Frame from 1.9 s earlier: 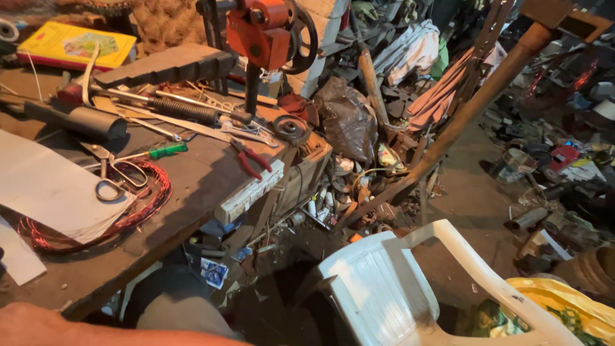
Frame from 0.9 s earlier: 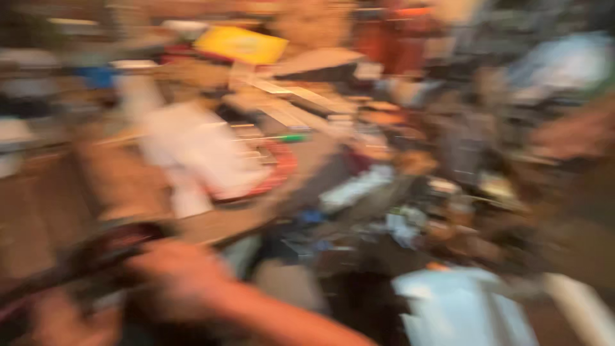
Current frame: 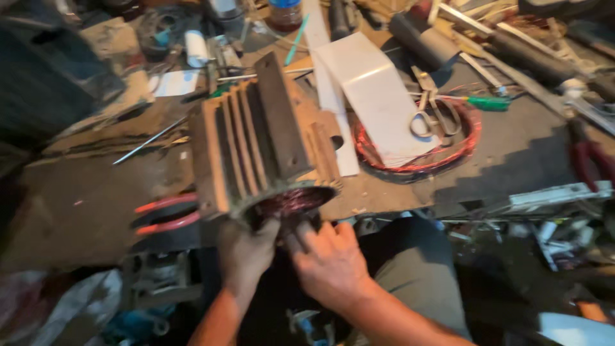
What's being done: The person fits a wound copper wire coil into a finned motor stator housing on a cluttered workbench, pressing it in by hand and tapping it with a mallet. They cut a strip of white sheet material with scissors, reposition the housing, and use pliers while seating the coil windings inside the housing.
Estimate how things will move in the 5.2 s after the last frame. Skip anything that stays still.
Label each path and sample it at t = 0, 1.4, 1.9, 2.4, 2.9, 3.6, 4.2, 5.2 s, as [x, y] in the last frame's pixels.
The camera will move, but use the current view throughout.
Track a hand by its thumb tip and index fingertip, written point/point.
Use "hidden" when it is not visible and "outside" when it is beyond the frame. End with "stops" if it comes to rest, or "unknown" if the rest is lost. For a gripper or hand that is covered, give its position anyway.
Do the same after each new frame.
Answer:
finned motor stator housing with copper windings: [264, 144] [249, 168] [257, 163] [270, 139] [277, 151] [283, 149] [281, 146] [279, 146]
red-faced mallet with steel shaft and black grip: hidden [554, 51] [530, 54] [473, 108] [355, 273] [311, 273] [324, 274] [345, 262]
left hand: [274, 215]/[264, 200] [269, 232]/[251, 208] [270, 233]/[256, 207] [281, 248]/[267, 236] [305, 106]/[293, 65] [331, 101]/[329, 92] [327, 103]/[327, 91] [319, 106]/[316, 97]
right hand: [299, 258]/[291, 235] [600, 103]/[593, 80] [553, 94]/[577, 84] [452, 208]/[444, 208] [386, 285]/[383, 258] [362, 269]/[353, 235] [368, 271]/[360, 240] [362, 276]/[358, 250]

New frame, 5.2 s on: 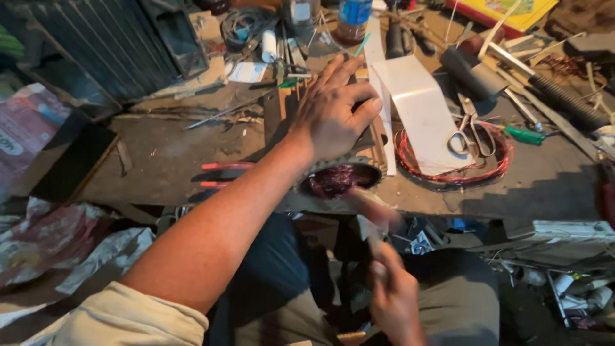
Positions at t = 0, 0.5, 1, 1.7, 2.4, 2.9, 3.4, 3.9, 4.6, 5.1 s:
red-faced mallet with steel shaft and black grip: [375, 240] [348, 232] [362, 237] [333, 224] [350, 221] [339, 234] [375, 257] [371, 239] [341, 286] [371, 232]
right hand: [381, 266]/[380, 243] [358, 261]/[349, 254] [347, 262]/[334, 264] [335, 254]/[322, 260] [359, 250]/[363, 236] [361, 257]/[363, 236] [375, 269]/[371, 253] [370, 260]/[363, 256] [375, 284]/[366, 260] [393, 250]/[392, 231]

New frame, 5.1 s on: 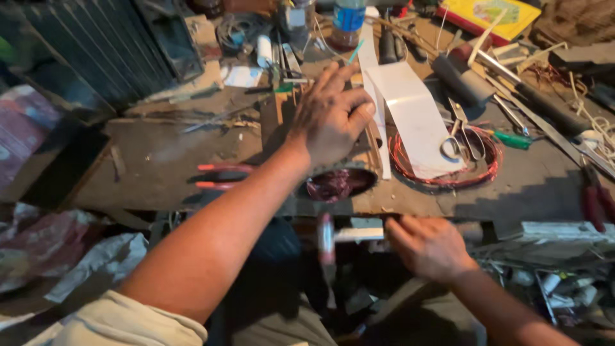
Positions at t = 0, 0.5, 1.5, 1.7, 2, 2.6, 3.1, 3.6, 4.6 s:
red-faced mallet with steel shaft and black grip: [365, 235] [364, 267] [545, 173] stops
pliers with bright orange-red handles: [226, 176] [226, 176] [246, 174] [248, 174] [191, 160] [179, 163] stops
left hand: [370, 109]/[368, 103] [370, 108]/[370, 102] [252, 191]/[239, 173] [243, 183]/[241, 171] [197, 167]/[191, 160] [259, 99]/[262, 98] [332, 94]/[315, 81] [298, 61]/[290, 62] [299, 225]/[295, 209]
right hand: [386, 252]/[385, 233] [399, 268]/[399, 250] [362, 76]/[366, 49] [308, 76]/[309, 51] [330, 85]/[322, 67] [327, 86]/[345, 73] [344, 77]/[358, 89] [332, 121]/[367, 127] [352, 232]/[350, 220]

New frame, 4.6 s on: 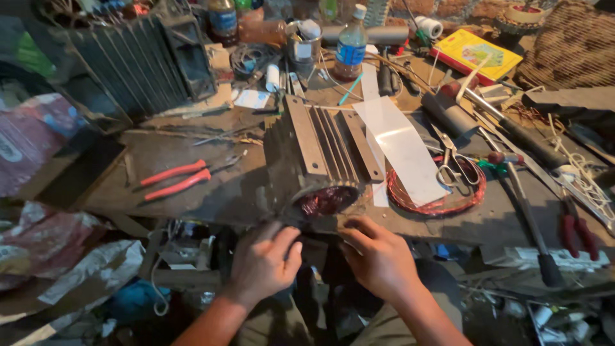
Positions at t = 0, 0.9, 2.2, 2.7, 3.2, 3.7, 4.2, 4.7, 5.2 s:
finned motor stator housing with copper windings: [317, 159] [322, 155] [326, 154] [329, 155] [338, 152] [338, 150] [331, 147] [334, 152] [334, 151]
long narrow white insulation strip: [373, 135] [373, 135] [376, 112] [383, 127] stops
left hand: [296, 239]/[293, 224] [315, 226]/[311, 229] [310, 223]/[308, 224] [320, 225]/[316, 228] [328, 221]/[322, 222] [319, 217]/[315, 219] [316, 213]/[309, 213] [315, 222]/[308, 222] [321, 217]/[315, 221]
right hand: [345, 249]/[344, 237] [334, 220]/[337, 211] [379, 200]/[380, 189] [413, 199]/[412, 188] [345, 222]/[352, 215] [344, 213]/[350, 216] [334, 217]/[348, 222] [342, 223]/[352, 226] [346, 215]/[344, 209]

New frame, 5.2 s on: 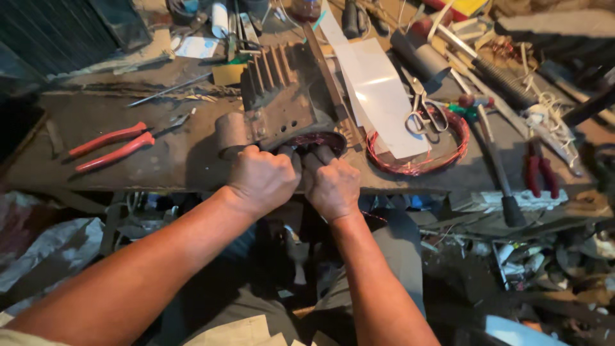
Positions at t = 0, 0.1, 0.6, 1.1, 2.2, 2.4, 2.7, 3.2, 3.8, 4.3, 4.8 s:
finned motor stator housing with copper windings: [291, 101] [291, 99] [293, 99] [293, 99] [293, 106] [293, 106] [298, 115] [293, 110] stops
red-faced mallet with steel shaft and black grip: [493, 147] [493, 147] [493, 147] [493, 147] [493, 147] [486, 139] [487, 139] [497, 113] [312, 205] [322, 189] [340, 196]
left hand: [284, 175]/[277, 180] [287, 175]/[281, 177] [281, 156]/[221, 99] [291, 151]/[221, 119] [282, 152]/[227, 113] [263, 85]/[225, 56] [275, 87]/[256, 75] [285, 86]/[268, 59] [291, 90]/[270, 58] [291, 93]/[269, 62] [289, 93]/[271, 63]
right hand: [310, 171]/[308, 165] [310, 172]/[318, 174] [319, 170]/[322, 167] [323, 169]/[329, 169] [344, 183]/[350, 175] [464, 157]/[463, 155] [482, 163]/[501, 165] [496, 156]/[513, 157] [362, 236]/[332, 203] [364, 235]/[341, 201] [351, 237]/[353, 209]

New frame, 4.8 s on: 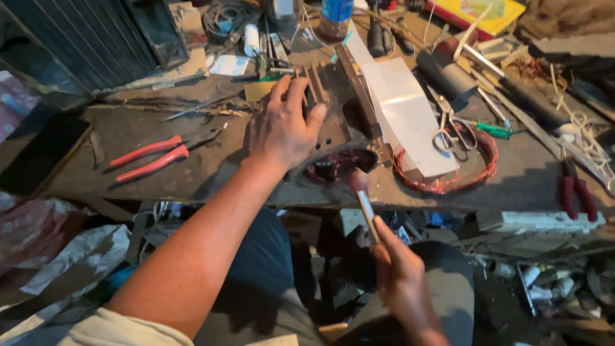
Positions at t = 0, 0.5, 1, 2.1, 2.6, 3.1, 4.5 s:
red-faced mallet with steel shaft and black grip: [368, 211] [341, 223] [354, 210] [334, 210] [332, 215] [373, 247] [369, 195]
left hand: [321, 109]/[304, 80] [319, 107]/[303, 79] [315, 106]/[300, 79] [313, 104]/[302, 81] [311, 99]/[299, 70] [319, 183]/[263, 156] [323, 183]/[304, 178]
right hand: [378, 254]/[381, 226] [351, 259]/[361, 227] [334, 251]/[346, 224] [331, 247]/[346, 218] [331, 255]/[347, 223] [424, 265]/[401, 236] [394, 232]/[392, 215]

